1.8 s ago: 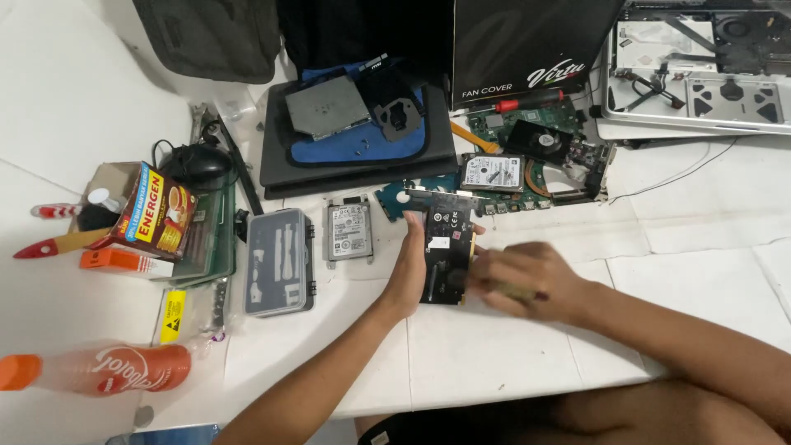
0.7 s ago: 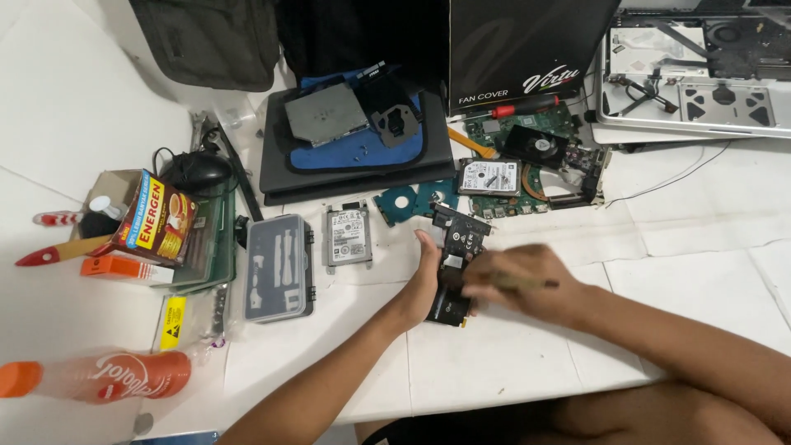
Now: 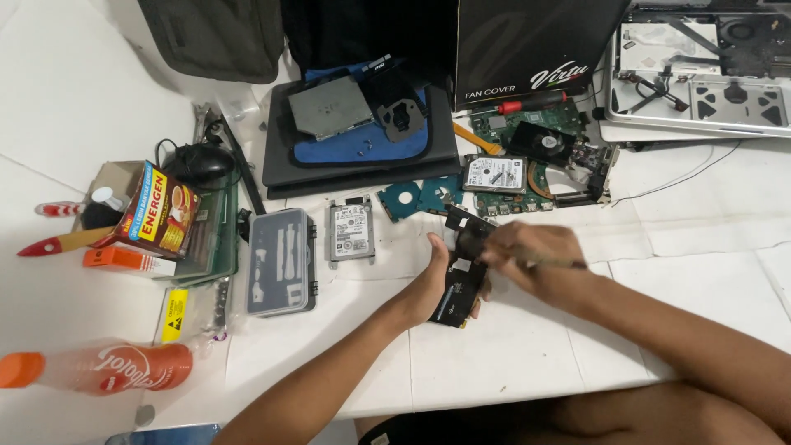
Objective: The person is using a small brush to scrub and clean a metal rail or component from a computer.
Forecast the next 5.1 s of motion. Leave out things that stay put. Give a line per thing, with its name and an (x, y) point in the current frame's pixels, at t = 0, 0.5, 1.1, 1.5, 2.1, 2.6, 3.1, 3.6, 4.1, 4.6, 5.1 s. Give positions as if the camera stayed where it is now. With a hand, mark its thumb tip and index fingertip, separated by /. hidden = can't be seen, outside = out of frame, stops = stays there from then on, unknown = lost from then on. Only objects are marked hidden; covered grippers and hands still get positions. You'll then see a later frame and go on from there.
small worn wooden-handled paintbrush: (522, 256) (543, 233) (548, 230) (547, 233) (537, 236) (515, 282) (541, 224) (509, 283) (537, 235) (514, 275) (538, 247)
right hand: (486, 255)/(496, 247) (499, 235)/(509, 228) (502, 242)/(506, 236) (506, 230)/(514, 228) (497, 229)/(506, 226) (479, 281)/(485, 278) (504, 224)/(513, 224) (472, 279)/(478, 276) (500, 227)/(505, 229) (481, 275)/(489, 274) (497, 242)/(506, 240)

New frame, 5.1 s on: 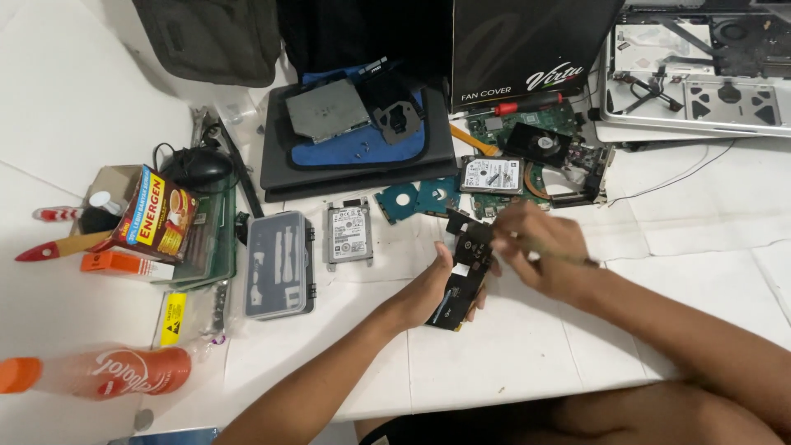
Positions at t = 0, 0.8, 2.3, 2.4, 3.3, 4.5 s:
black graphics card: (465, 271) (464, 269) (462, 266) (462, 263) (459, 257) (444, 245)
small worn wooden-handled paintbrush: (535, 247) (525, 254) (533, 239) (504, 305) (514, 249) (494, 312)
left hand: (435, 233)/(486, 293) (438, 236)/(488, 291) (419, 228)/(489, 281) (420, 227)/(490, 276) (424, 214)/(435, 203) (408, 213)/(476, 235)
right hand: (495, 242)/(504, 241) (484, 261)/(494, 253) (498, 240)/(503, 231) (472, 290)/(471, 279) (479, 252)/(486, 247) (463, 319)/(469, 316)

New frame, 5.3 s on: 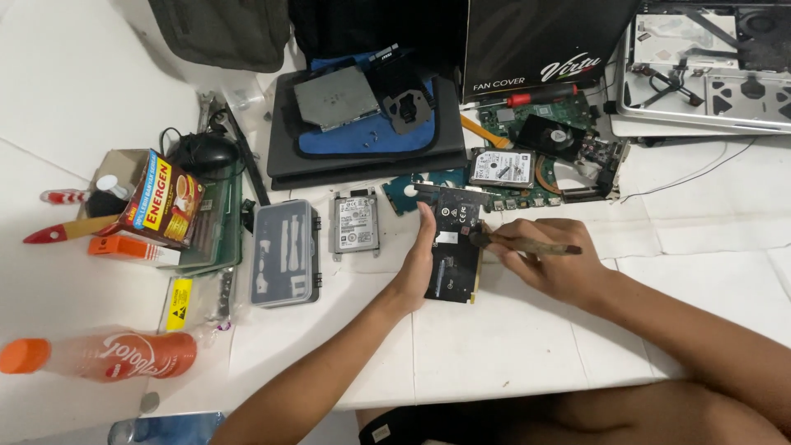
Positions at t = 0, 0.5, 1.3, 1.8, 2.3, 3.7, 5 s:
black graphics card: (454, 244) (460, 250) (468, 258) (468, 261) (475, 266) stops
small worn wooden-handled paintbrush: (525, 245) (502, 307) (523, 249) (512, 287) (539, 245) (549, 236) (544, 242)
left hand: (419, 204)/(490, 227) (431, 220)/(435, 207) (442, 226)/(447, 217) (441, 220)/(448, 217) (450, 227)/(502, 289) (452, 231)/(503, 286) (457, 228)/(502, 280)
right hand: (496, 248)/(501, 239) (471, 307)/(474, 291) (487, 253)/(494, 247) (476, 298)/(479, 288) (493, 254)/(501, 254) (511, 235)/(516, 231) (503, 249)/(510, 246)

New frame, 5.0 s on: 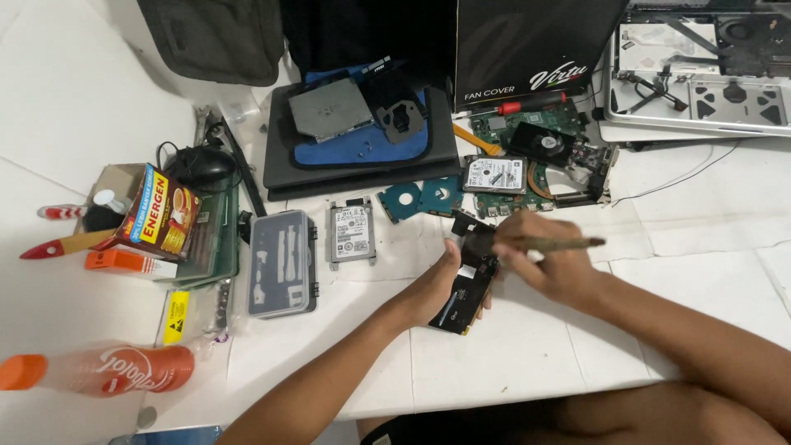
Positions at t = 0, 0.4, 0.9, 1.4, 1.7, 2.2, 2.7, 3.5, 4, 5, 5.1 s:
small worn wooden-handled paintbrush: (535, 245) (523, 264) (549, 224) (521, 265) (513, 280) (549, 219) (515, 279) (538, 233) (533, 248) (538, 224) (537, 224)
left hand: (449, 233)/(495, 283) (448, 232)/(497, 287) (452, 232)/(501, 288) (441, 228)/(496, 278) (453, 226)/(474, 229) (430, 223)/(497, 276) (431, 226)/(454, 230) (432, 220)/(491, 252) (438, 219)/(493, 251) (489, 256)/(492, 242) (488, 269)/(488, 248)
right hand: (495, 252)/(503, 249) (484, 269)/(487, 269) (507, 223)/(514, 230) (484, 277)/(493, 275) (475, 283)/(483, 281) (510, 222)/(516, 223) (475, 282)/(485, 277) (496, 242)/(508, 243) (492, 256)/(504, 253) (519, 212)/(506, 205) (509, 214)/(508, 205)

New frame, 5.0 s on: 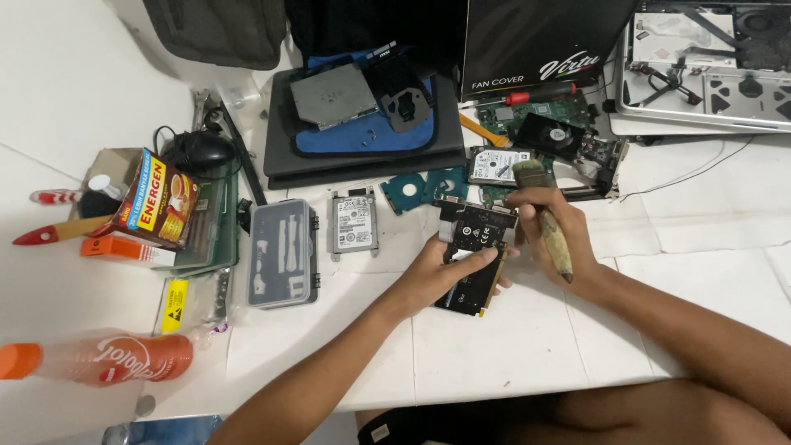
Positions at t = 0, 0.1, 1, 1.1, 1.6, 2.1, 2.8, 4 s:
black graphics card: (473, 256) (475, 256) (484, 246) (484, 246) (485, 245) (486, 240) (489, 220) (485, 220)
small worn wooden-handled paintbrush: (546, 220) (545, 220) (555, 219) (555, 219) (557, 216) (561, 209) (580, 185) (568, 210)
left hand: (496, 252)/(499, 238) (495, 265)/(494, 244) (503, 231)/(490, 232) (499, 233)/(486, 236) (497, 243)/(490, 230) (494, 233)/(488, 230) (490, 243)/(497, 227) (494, 256)/(488, 206)
right hand: (527, 208)/(513, 200) (516, 210)/(515, 200) (520, 204)/(529, 203) (520, 204)/(528, 205) (523, 201)/(528, 201) (538, 193)/(529, 194) (556, 172)/(563, 156) (534, 205)/(533, 197)

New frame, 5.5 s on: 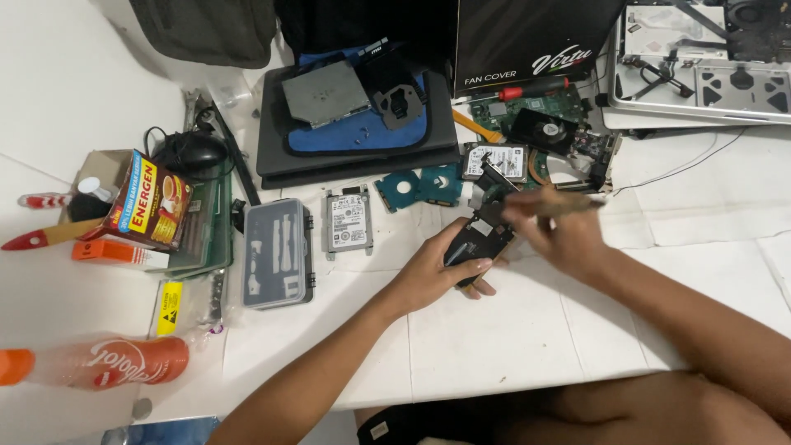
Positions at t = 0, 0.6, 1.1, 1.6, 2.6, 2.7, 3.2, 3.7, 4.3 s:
small worn wooden-handled paintbrush: (541, 209) (535, 216) (545, 212) (559, 197) (568, 186) (550, 220) (549, 201) (514, 256) (526, 235)
right hand: (504, 210)/(514, 205) (494, 221)/(501, 213) (499, 210)/(518, 209) (517, 195)/(522, 186) (541, 180)/(545, 186) (516, 215)/(523, 216) (508, 210)/(524, 204) (490, 246)/(498, 231) (492, 232)/(505, 233)

